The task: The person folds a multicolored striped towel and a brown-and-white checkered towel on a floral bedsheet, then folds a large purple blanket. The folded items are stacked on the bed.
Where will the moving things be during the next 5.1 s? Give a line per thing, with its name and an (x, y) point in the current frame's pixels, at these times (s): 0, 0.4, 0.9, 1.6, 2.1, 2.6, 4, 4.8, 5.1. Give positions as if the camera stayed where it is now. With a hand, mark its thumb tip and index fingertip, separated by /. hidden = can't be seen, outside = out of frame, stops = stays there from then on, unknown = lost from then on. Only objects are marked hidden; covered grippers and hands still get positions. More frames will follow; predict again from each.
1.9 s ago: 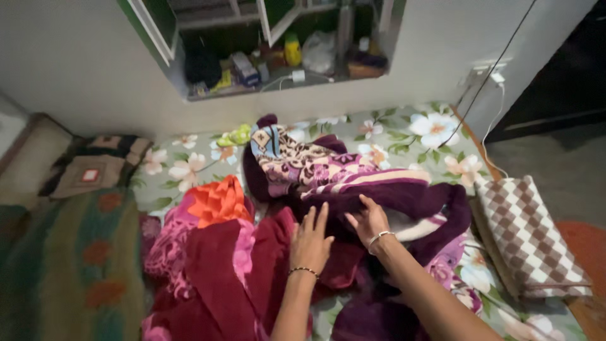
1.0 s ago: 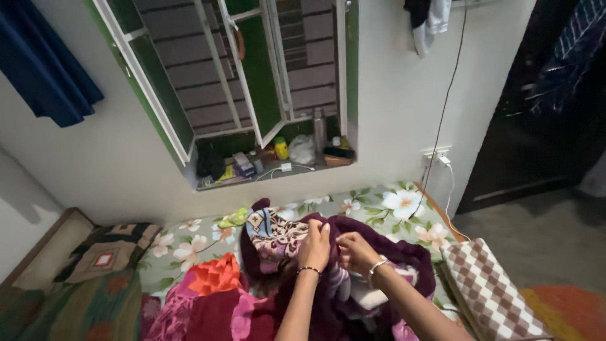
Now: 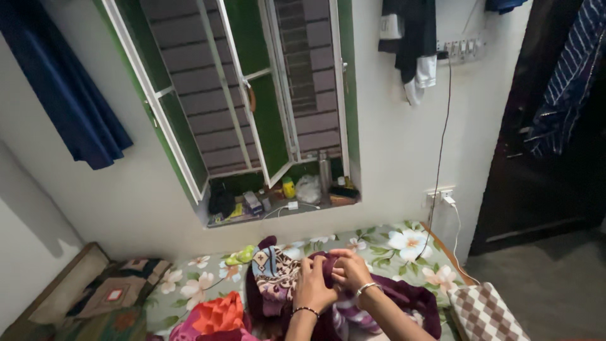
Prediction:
large purple patterned blanket: (339, 301) (335, 299) (328, 295) (329, 283) (332, 291) (321, 306) (318, 301) (333, 326) (332, 319)
left hand: (333, 288)/(323, 261) (319, 267)/(321, 259) (287, 298)/(288, 278) (285, 236)/(277, 227) (311, 237)/(299, 211) (274, 248)/(269, 244) (225, 229)/(223, 225) (321, 266)/(315, 258) (297, 245)/(295, 244)
right hand: (336, 264)/(332, 253) (333, 276)/(335, 261) (343, 259)/(346, 267) (350, 235)/(351, 232) (356, 258)/(353, 240) (337, 280)/(338, 270) (402, 279)/(398, 252) (330, 261)/(328, 249) (353, 276)/(348, 252)

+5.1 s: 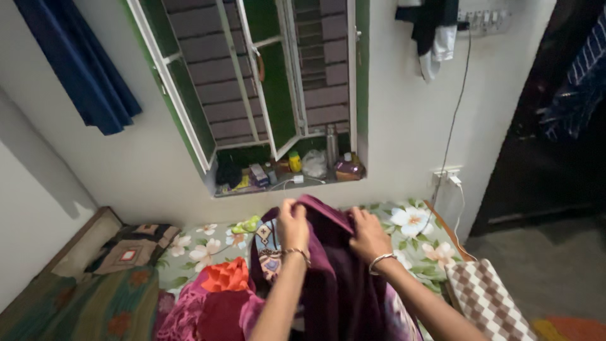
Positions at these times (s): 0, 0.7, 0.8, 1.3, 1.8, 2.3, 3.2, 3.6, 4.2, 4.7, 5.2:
large purple patterned blanket: (333, 275) (332, 281) (332, 278) (331, 281) (322, 275) (327, 270) (329, 290) (331, 291) (325, 308) (331, 303) (329, 300)
left hand: (302, 206)/(300, 206) (288, 213)/(270, 198) (311, 225)/(295, 202) (347, 251)/(333, 253) (304, 226)/(311, 235) (329, 246)/(317, 238) (326, 258)/(306, 239) (326, 262)/(311, 245) (341, 292)/(347, 276) (351, 258)/(344, 253) (357, 271)/(346, 254)
right hand: (355, 238)/(351, 215) (366, 210)/(372, 225) (357, 196)/(359, 211) (338, 206)/(337, 209) (337, 303)/(341, 277) (358, 244)/(357, 259) (341, 251)/(337, 238) (331, 290)/(334, 253) (354, 297)/(353, 280) (359, 282)/(378, 263) (356, 288)/(357, 276)

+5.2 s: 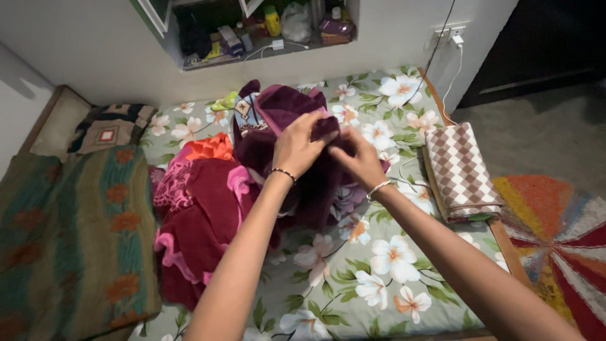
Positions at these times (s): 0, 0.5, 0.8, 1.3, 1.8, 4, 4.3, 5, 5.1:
large purple patterned blanket: (305, 163) (309, 156) (306, 156) (302, 158) (321, 76) (310, 79) (306, 105) (299, 178) (300, 178)
left hand: (334, 132)/(324, 116) (322, 89)/(310, 92) (310, 105)/(285, 97) (302, 116)/(287, 122) (270, 47)/(259, 56) (236, 40)/(240, 42) (214, 41)/(212, 48) (249, 127)/(252, 113) (248, 129)/(253, 115)
right hand: (334, 152)/(335, 141) (330, 184)/(343, 169) (353, 172)/(356, 161) (361, 157)/(361, 150) outside unknown

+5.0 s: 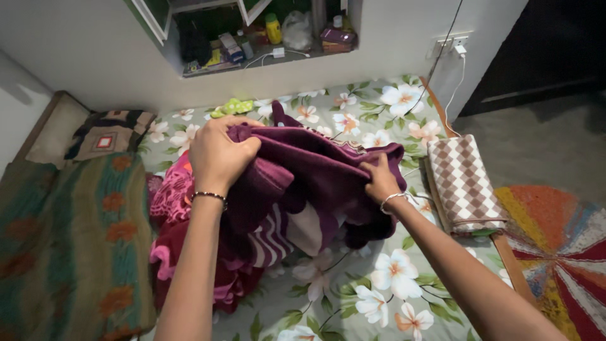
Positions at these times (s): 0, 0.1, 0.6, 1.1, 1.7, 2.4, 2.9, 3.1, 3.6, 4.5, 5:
large purple patterned blanket: (303, 189) (303, 190) (312, 184) (320, 186) (318, 195) (321, 185) (315, 183) (315, 183) (319, 173) (311, 175) (319, 197)
left hand: (253, 140)/(257, 126) (253, 142)/(258, 128) (255, 143)/(257, 128) (274, 147)/(258, 126) (329, 171)/(326, 149) (329, 130)/(330, 115) (307, 123)/(309, 104) (302, 129)/(303, 108) (296, 122)/(299, 98) (245, 122)/(235, 109) (313, 154)/(298, 120)
right hand: (371, 186)/(360, 169) (372, 186)/(359, 168) (416, 119)/(417, 111) (384, 142)/(386, 130) (339, 169)/(336, 151) (373, 172)/(377, 147) (376, 181)/(367, 171) (385, 170)/(378, 149) (387, 131)/(389, 113) (381, 124)/(398, 117) (339, 146)/(353, 126)

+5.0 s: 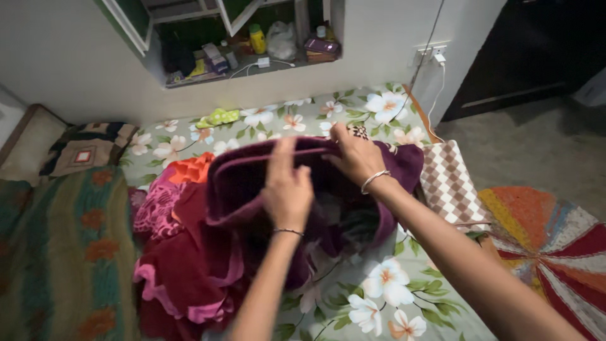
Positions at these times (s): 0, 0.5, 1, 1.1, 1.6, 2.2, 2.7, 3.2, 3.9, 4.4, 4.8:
large purple patterned blanket: (308, 208) (310, 210) (309, 205) (308, 205) (307, 194) (325, 148) (300, 203) (305, 209) (299, 206) stops
left hand: (300, 166)/(284, 133) (308, 167)/(308, 151) (296, 156)/(297, 139) (298, 152)/(299, 134) (271, 137)/(270, 118) (257, 90)/(238, 81) (337, 178)/(328, 132) (293, 165)/(289, 152) (348, 198)/(347, 198) (331, 195)/(329, 193) (328, 188)/(329, 185)
right hand: (326, 156)/(338, 136) (334, 174)/(337, 148) (372, 191)/(379, 159) (366, 194)/(375, 160) (410, 156)/(413, 150) (437, 49)/(422, 65) (328, 152)/(336, 144) (347, 191)/(348, 165) (335, 164)/(341, 150) (343, 189)/(333, 173) (341, 180)/(338, 167)

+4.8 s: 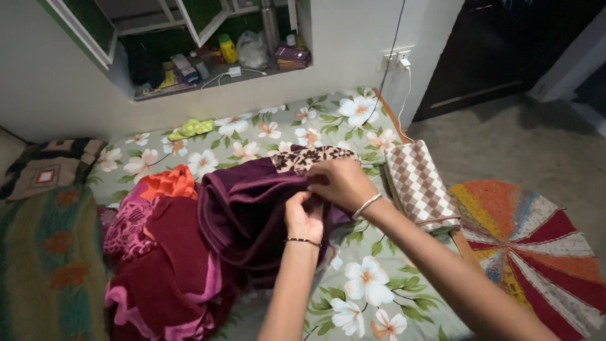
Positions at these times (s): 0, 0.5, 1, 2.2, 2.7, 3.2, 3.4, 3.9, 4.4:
large purple patterned blanket: (273, 213) (271, 213) (273, 214) (278, 214) (304, 194) (353, 184) (362, 177) (376, 187) (333, 214)
left hand: (306, 195)/(306, 192) (301, 203)/(301, 198) (306, 198)/(307, 198) (286, 204)/(295, 202) (228, 193)/(217, 205) (252, 225)/(236, 209) (254, 218)/(232, 207) (218, 204)/(213, 196) (364, 167)/(348, 123)
right hand: (314, 188)/(310, 175) (313, 198)/(305, 185) (315, 183)/(315, 175) (324, 189)/(324, 171) (372, 153)/(373, 134) (448, 109)/(455, 97) (476, 100)/(479, 90) (516, 112)/(517, 96) (375, 157)/(374, 135)

